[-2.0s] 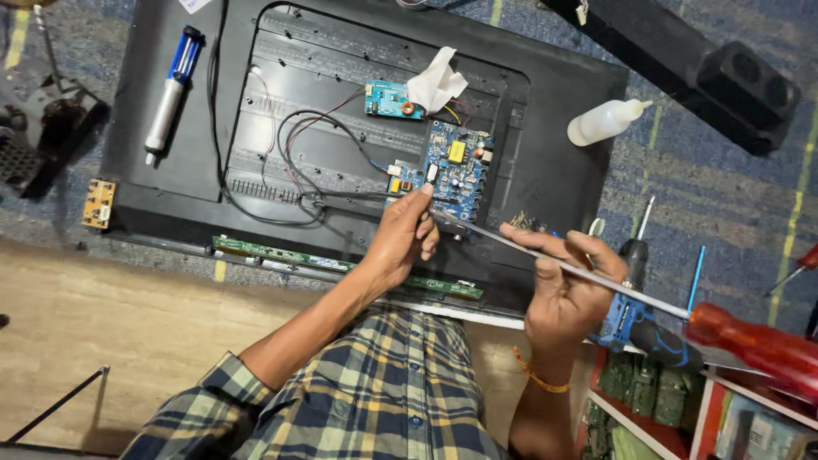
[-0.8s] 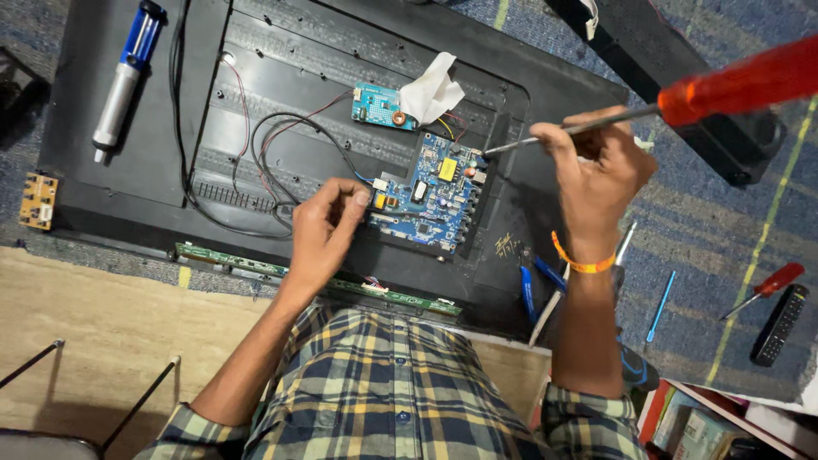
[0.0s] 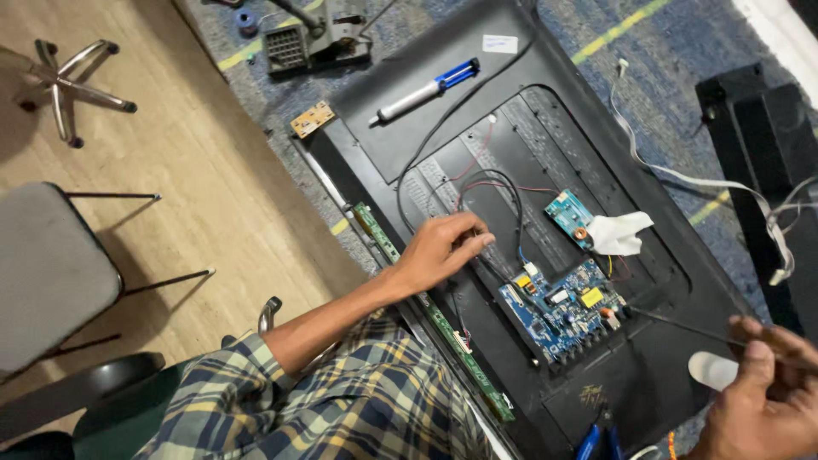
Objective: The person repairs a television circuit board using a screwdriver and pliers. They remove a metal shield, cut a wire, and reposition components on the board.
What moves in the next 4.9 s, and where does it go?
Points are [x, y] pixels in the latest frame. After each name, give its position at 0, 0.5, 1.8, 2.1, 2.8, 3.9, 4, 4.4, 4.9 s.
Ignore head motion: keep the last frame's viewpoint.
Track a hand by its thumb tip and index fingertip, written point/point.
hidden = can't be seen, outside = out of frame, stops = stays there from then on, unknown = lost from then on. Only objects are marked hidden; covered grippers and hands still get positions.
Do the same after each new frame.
long red-handled screwdriver: [754, 349] [746, 365] [657, 381] [641, 375] outside [620, 375] [614, 357] [567, 320] outside
white toothbrush: [643, 451] [643, 451] [643, 451] [643, 451] [643, 451] [643, 451] [643, 451] outside outside
blue-handled cutting pliers: [599, 434] [599, 434] [599, 434] [599, 434] [622, 451] outside stops
left hand: [492, 241]/[484, 236] [450, 235]/[448, 231] outside outside [589, 445]/[601, 438] [520, 403]/[524, 393] [515, 388]/[519, 375] [484, 353]/[489, 343] outside
right hand: [759, 352]/[768, 348] [756, 347]/[771, 351] [697, 379]/[697, 391] [676, 384]/[672, 381] outside outside outside outside outside

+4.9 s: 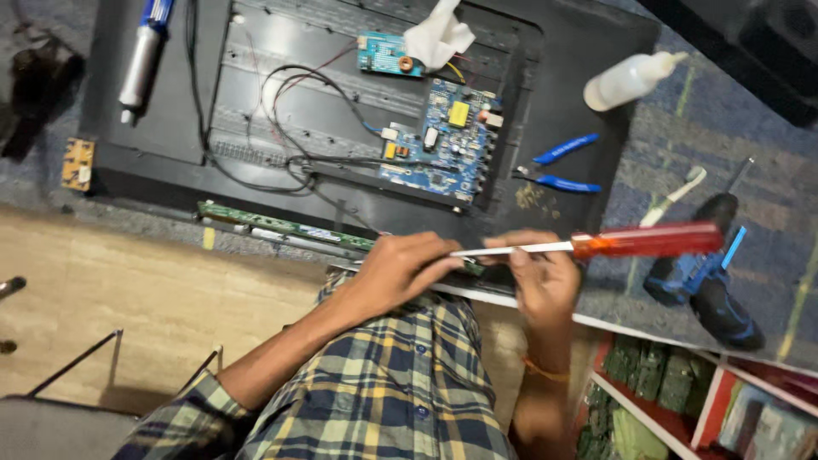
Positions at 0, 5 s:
long red-handled screwdriver: [569, 245] [571, 111]
left hand: [455, 265]/[456, 250] [327, 149]/[315, 129]
right hand: [518, 249]/[516, 229] [630, 83]/[647, 76]

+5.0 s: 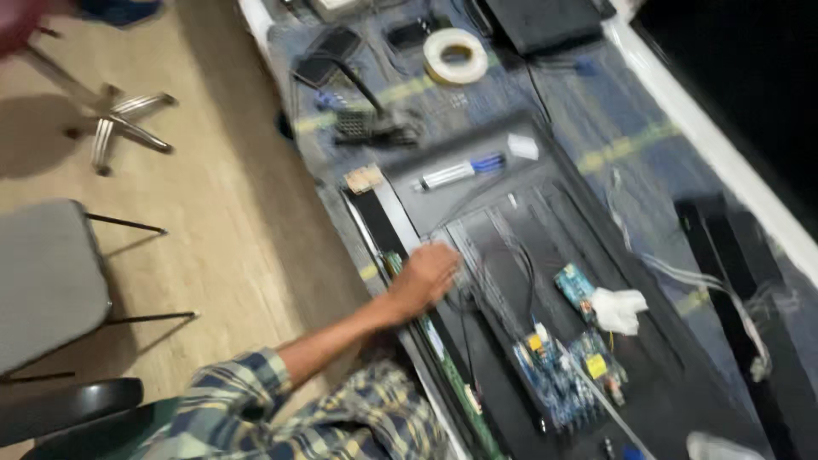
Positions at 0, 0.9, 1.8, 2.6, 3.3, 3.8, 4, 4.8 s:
long red-handled screwdriver: [613, 415] outside outside outside outside outside outside outside
left hand: [450, 279]/[456, 263] [385, 182]/[382, 175] [400, 200]/[394, 185] [374, 207]/[372, 190] outside/[541, 457] [500, 454]/[532, 443] outside/[540, 444] [480, 400]/[507, 383]
right hand: [673, 440]/[688, 448] outside outside outside outside outside outside outside

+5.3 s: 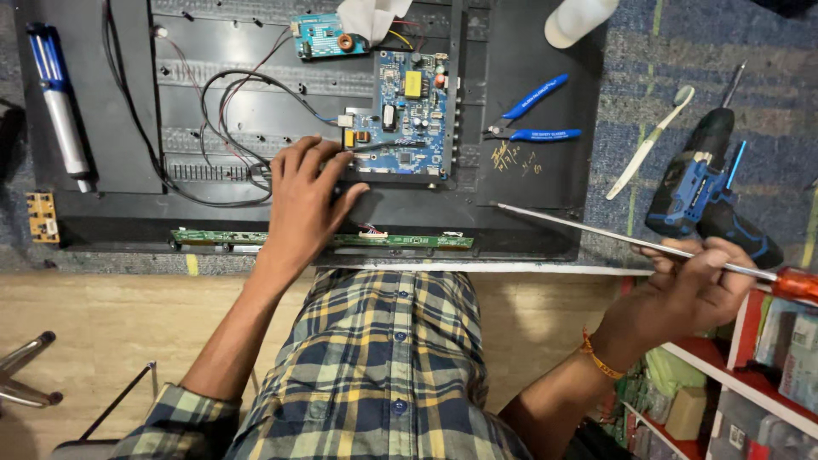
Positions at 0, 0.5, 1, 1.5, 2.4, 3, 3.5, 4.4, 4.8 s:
long red-handled screwdriver: [716, 263] [710, 248] [710, 253] [604, 215] [595, 191] [595, 191] [595, 191] [595, 191] [686, 156]
blue and black cordless drill: [699, 185] [699, 185] [699, 185] [699, 185] [699, 185] outside [764, 230] [766, 190] [766, 190]
white toothbrush: [649, 142] [649, 142] [649, 142] [649, 142] [649, 142] [649, 142] [649, 142] [784, 100] outside
left hand: [364, 189]/[348, 153] [375, 186]/[354, 161] [345, 187]/[335, 165] [331, 169]/[318, 141] [291, 168]/[278, 145] [248, 173]/[242, 159] [255, 180]/[252, 165] [244, 184]/[237, 176] [266, 170]/[257, 157]
right hand: [724, 255]/[699, 253] [710, 238]/[683, 240] [698, 241]/[685, 237] [596, 205]/[608, 200] [633, 176]/[675, 160] [755, 209]/outside [695, 241]/[809, 196] [749, 114]/[783, 90] [691, 65]/[744, 22]

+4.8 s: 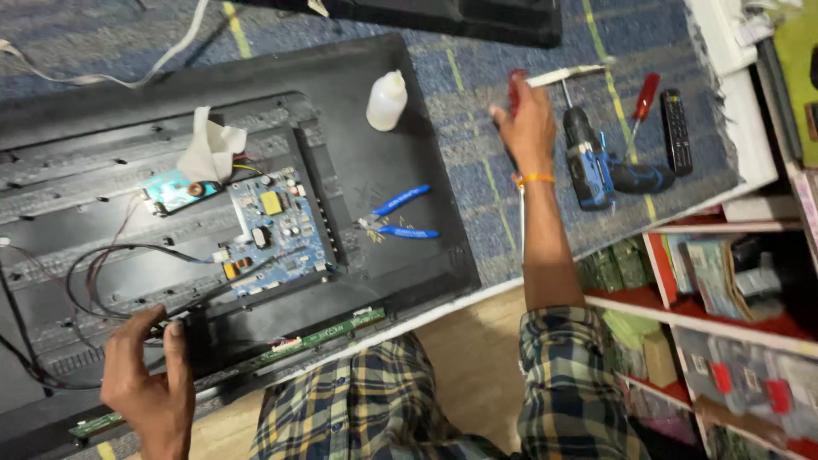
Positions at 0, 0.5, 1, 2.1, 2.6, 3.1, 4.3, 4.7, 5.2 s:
long red-handled screwdriver: [520, 172] [500, 194] [500, 194] [500, 194] [500, 194] [500, 194] [500, 194] [500, 194] [520, 198]
long black speaker bar: [428, 15] outside outside [484, 63] stops
left hand: [170, 326]/[157, 318] [142, 318]/[123, 309] [132, 296]/[109, 287] [199, 310]/[175, 299] [15, 448]/outside outside outside outside [217, 445]/[241, 436]
right hand: [494, 107]/[510, 73] [386, 7]/outside outside [407, 108]/[399, 92] [83, 350]/[54, 350] outside outside [280, 331]/[278, 318] [507, 211]/[521, 206]

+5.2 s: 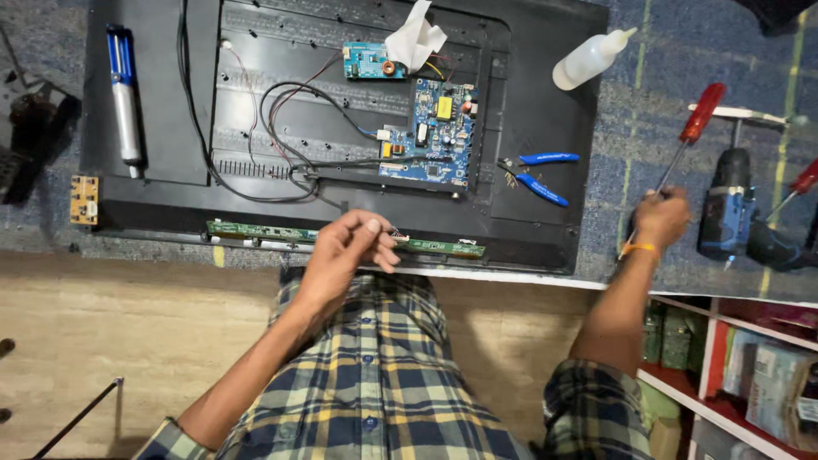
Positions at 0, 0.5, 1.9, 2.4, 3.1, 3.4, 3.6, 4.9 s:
long red-handled screwdriver: [671, 172] [686, 220] [625, 262] [626, 266] [590, 133] [534, 90] [508, 100] [484, 113]
left hand: [371, 222]/[385, 229] [404, 221]/[415, 220] [405, 207]/[418, 214] [405, 194]/[417, 218] [382, 199]/[405, 217] [388, 203]/[407, 219] [383, 203]/[401, 218] [347, 162]/[345, 155]
right hand: [647, 182]/[663, 183] [644, 212]/[648, 205] [529, 233]/[542, 229] [500, 238]/[520, 228] [470, 150]/[475, 147] [442, 139]/[449, 125] [429, 131]/[440, 117] [418, 145]/[414, 130]

